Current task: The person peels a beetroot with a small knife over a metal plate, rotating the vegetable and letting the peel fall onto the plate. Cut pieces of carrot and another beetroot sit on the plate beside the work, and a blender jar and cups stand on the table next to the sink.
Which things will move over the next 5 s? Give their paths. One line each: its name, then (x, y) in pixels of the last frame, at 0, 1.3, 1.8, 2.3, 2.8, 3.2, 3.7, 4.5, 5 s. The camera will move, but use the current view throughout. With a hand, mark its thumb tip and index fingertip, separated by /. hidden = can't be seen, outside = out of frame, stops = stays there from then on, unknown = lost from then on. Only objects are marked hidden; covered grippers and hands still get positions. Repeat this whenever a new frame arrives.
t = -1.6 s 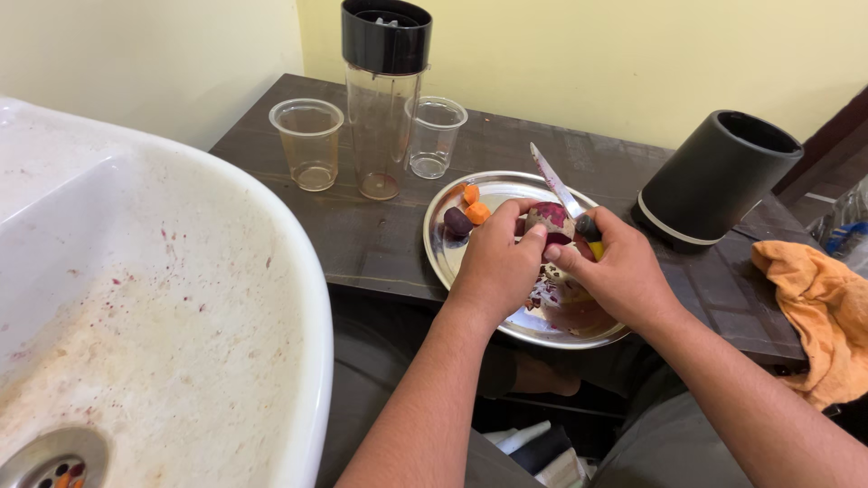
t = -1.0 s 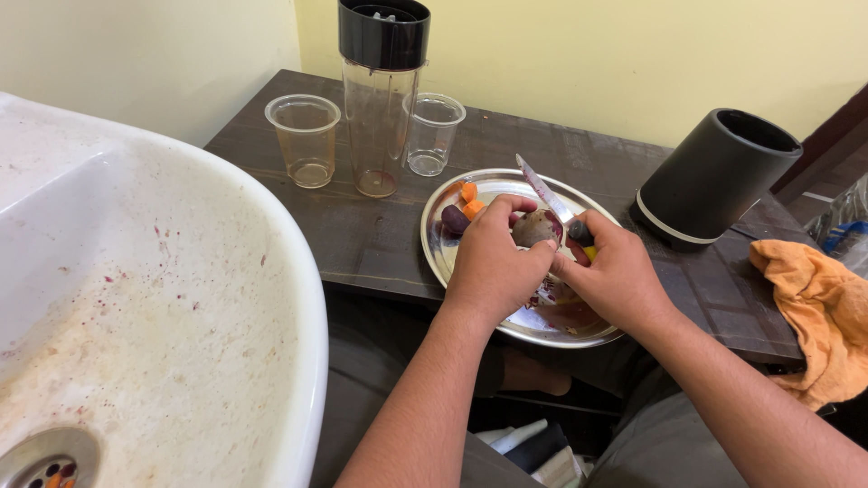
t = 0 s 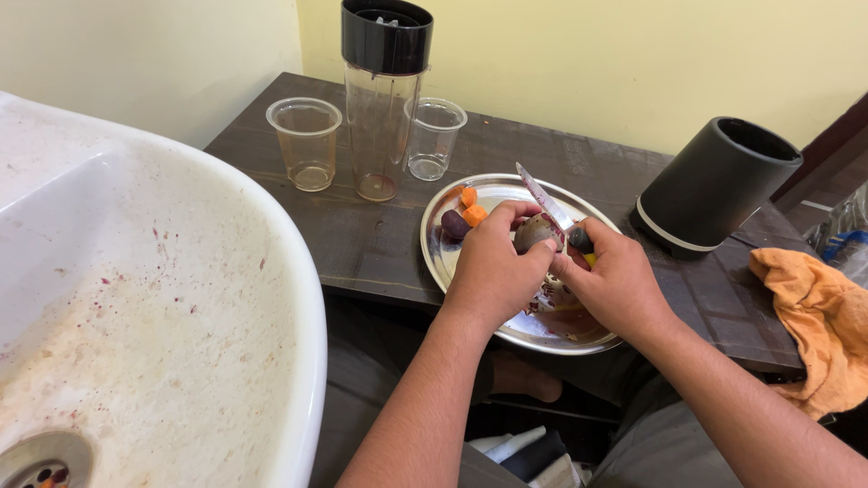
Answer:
small knife with black and yellow handle: (562, 220) (561, 220) (559, 222) (559, 224) (557, 240) (560, 227) (562, 227) (563, 234) (563, 235)

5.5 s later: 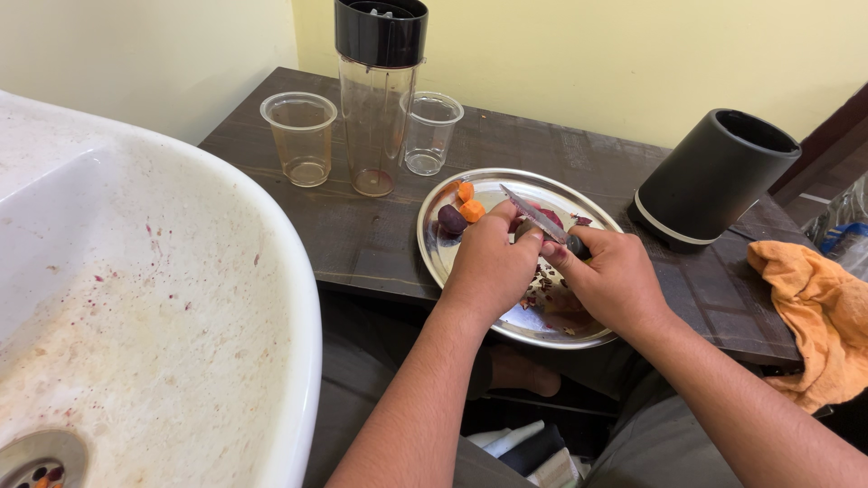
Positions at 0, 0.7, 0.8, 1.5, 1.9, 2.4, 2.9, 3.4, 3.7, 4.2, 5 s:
small knife with black and yellow handle: (557, 233) (557, 215) stops
left hand: (538, 231)/(536, 220) (522, 219)/(518, 194) (520, 217)/(524, 193) (530, 217)/(531, 202) (538, 221)/(528, 200) (541, 222)/(524, 199) (545, 225)/(528, 203) (541, 219)/(534, 204) (545, 223)/(534, 200) (531, 213)/(535, 201) (537, 213)/(535, 202)
right hand: (541, 247)/(564, 255) (566, 220)/(575, 248) (566, 223)/(573, 246) (549, 239)/(564, 243) (548, 236)/(565, 244) (551, 233)/(570, 246) (547, 233)/(568, 245) (548, 231)/(568, 238) (548, 234)/(569, 241) (550, 231)/(561, 239) (553, 228)/(560, 237)

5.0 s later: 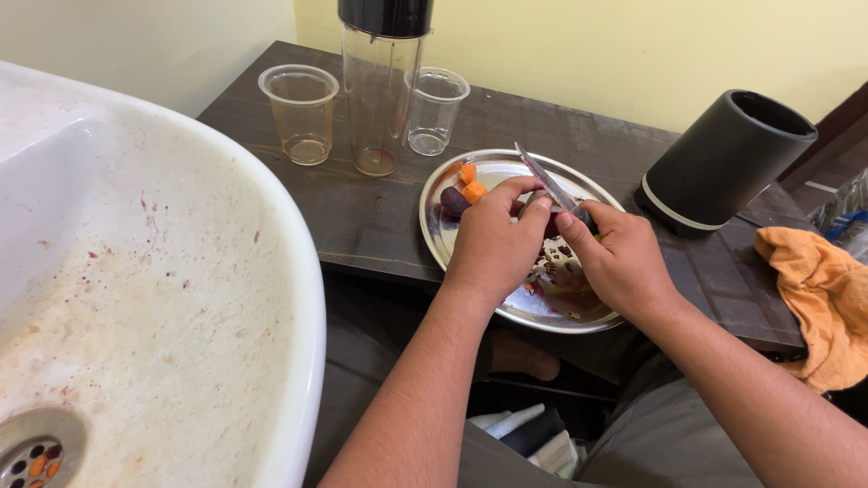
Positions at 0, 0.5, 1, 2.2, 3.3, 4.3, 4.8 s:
partly peeled beetroot: (538, 213) (538, 214) (538, 213) (542, 209) (553, 213) (554, 214) (555, 230)
small knife with black and yellow handle: (567, 201) (565, 203) (564, 204) (582, 189) (593, 185) (578, 190) (566, 198)
left hand: (544, 199)/(542, 188) (542, 201)/(540, 187) (542, 202)/(539, 189) (532, 194)/(527, 181) (545, 209)/(540, 186) (544, 218)/(552, 190) (562, 229)/(552, 209)
right hand: (559, 216)/(566, 226) (557, 217)/(567, 233) (556, 217)/(567, 235) (565, 215)/(576, 220) (593, 196)/(586, 227) (554, 234)/(569, 218) (551, 248)/(571, 224)

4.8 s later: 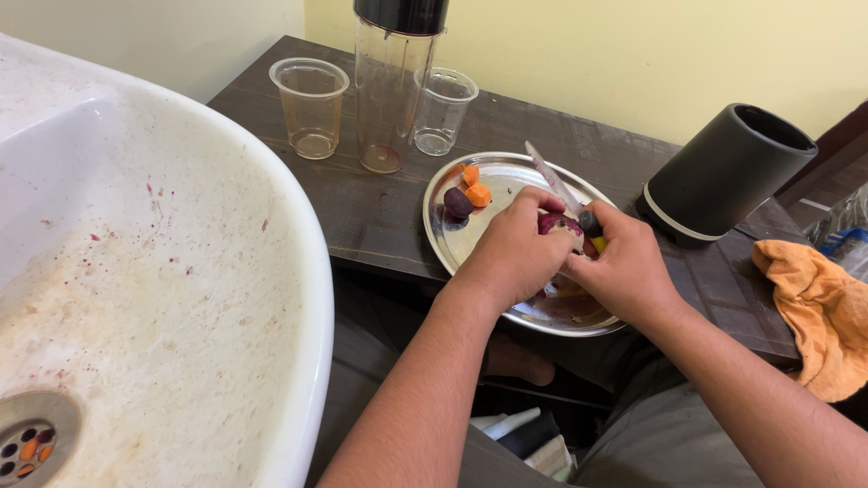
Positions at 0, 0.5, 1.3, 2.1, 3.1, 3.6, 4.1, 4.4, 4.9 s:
partly peeled beetroot: (560, 233) (560, 230) (551, 219) (554, 225) (540, 224) stops
small knife with black and yellow handle: (572, 202) (579, 199) (582, 199) (570, 209) (561, 213) (563, 220) (576, 204) (584, 195) (567, 208)
left hand: (568, 233)/(558, 212) (584, 238)/(556, 202) (550, 214)/(552, 191) (551, 226)/(549, 194) (543, 233)/(535, 200) (546, 228)/(534, 199) (550, 228)/(542, 195) stops
right hand: (556, 252)/(576, 229) (562, 243)/(578, 224) (550, 244)/(588, 237) (555, 251)/(569, 234) (544, 252)/(571, 246) (544, 245)/(568, 256) (586, 206)/(590, 249) (573, 226)/(576, 231) (547, 242)/(571, 237)

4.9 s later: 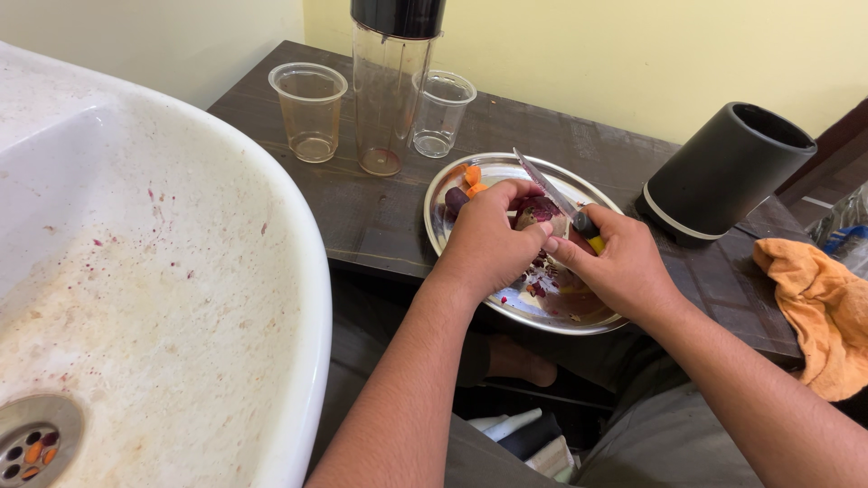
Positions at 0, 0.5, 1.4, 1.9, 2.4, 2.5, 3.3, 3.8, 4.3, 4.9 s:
left hand: (550, 230)/(540, 191) (548, 228)/(537, 190) (548, 222)/(537, 193) (545, 222)/(537, 190) (548, 211)/(535, 198) (549, 212)/(537, 200) (532, 216)/(536, 198) (538, 219)/(540, 201) (540, 218)/(539, 201) (544, 216)/(539, 200)
right hand: (546, 241)/(570, 237) (544, 242)/(566, 240) (551, 242)/(562, 241) (585, 207)/(586, 251) (564, 229)/(572, 235) (558, 240)/(569, 239) (545, 250)/(570, 243) (549, 248)/(572, 245) (552, 245)/(572, 241) (556, 243)/(576, 240)

